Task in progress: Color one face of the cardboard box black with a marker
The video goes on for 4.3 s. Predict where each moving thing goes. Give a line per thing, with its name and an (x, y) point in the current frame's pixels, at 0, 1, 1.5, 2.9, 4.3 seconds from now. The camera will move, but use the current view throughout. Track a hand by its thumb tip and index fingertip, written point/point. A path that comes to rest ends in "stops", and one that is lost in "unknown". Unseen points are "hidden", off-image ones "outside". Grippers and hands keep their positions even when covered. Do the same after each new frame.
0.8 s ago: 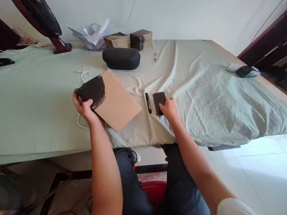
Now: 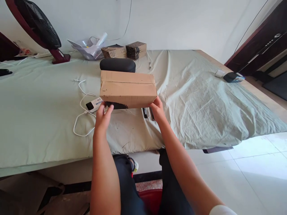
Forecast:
cardboard box with black-colored corner: (128, 90) (129, 97) (131, 92) (134, 99) (126, 94)
right hand: (149, 100)/(146, 92) (153, 102)/(151, 91) (148, 100)/(151, 90) (152, 102)/(150, 97) (144, 103)/(149, 89)

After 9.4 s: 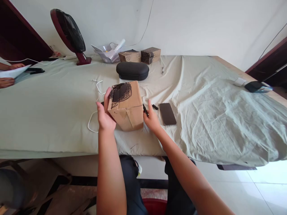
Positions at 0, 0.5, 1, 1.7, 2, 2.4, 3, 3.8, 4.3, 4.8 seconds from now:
cardboard box with black-colored corner: (126, 106) (134, 112) (136, 111) (143, 106) (142, 107) (142, 107) (142, 108) (140, 106) stops
black marker: (146, 110) (154, 105) (162, 100) (171, 113) (157, 120) (151, 125) (152, 129) (153, 129) (152, 132) (155, 131)
right hand: (144, 113)/(148, 100) (153, 102)/(151, 96) (159, 103)/(162, 98) (169, 106)/(164, 105) (151, 116)/(151, 116) (146, 119)/(147, 122) (147, 124)/(148, 126) (147, 124)/(145, 126) (147, 124)/(144, 128) (148, 123)/(147, 128)

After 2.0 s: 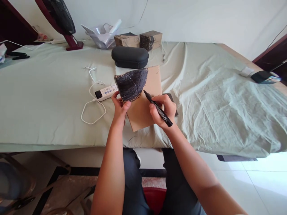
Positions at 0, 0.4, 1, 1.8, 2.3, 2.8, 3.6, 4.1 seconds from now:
cardboard box with black-colored corner: (140, 96) (140, 96) (141, 97) (139, 95) (139, 93) (138, 92) (134, 88) (139, 84)
black marker: (158, 109) (152, 114) (153, 119) (154, 119) (153, 122) (155, 121) (149, 127) (152, 127)
left hand: (128, 102)/(119, 92) (130, 107)/(119, 95) (130, 110)/(119, 94) (134, 110)/(117, 94) (136, 110)/(118, 94) (138, 109)/(118, 94) (139, 104)/(116, 94) (142, 105)/(122, 94)
right hand: (151, 104)/(151, 104) (146, 108)/(146, 111) (147, 113)/(148, 116) (146, 114)/(144, 115) (146, 114)/(144, 118) (148, 112)/(146, 117) (141, 120)/(139, 125) (141, 114)/(139, 117)

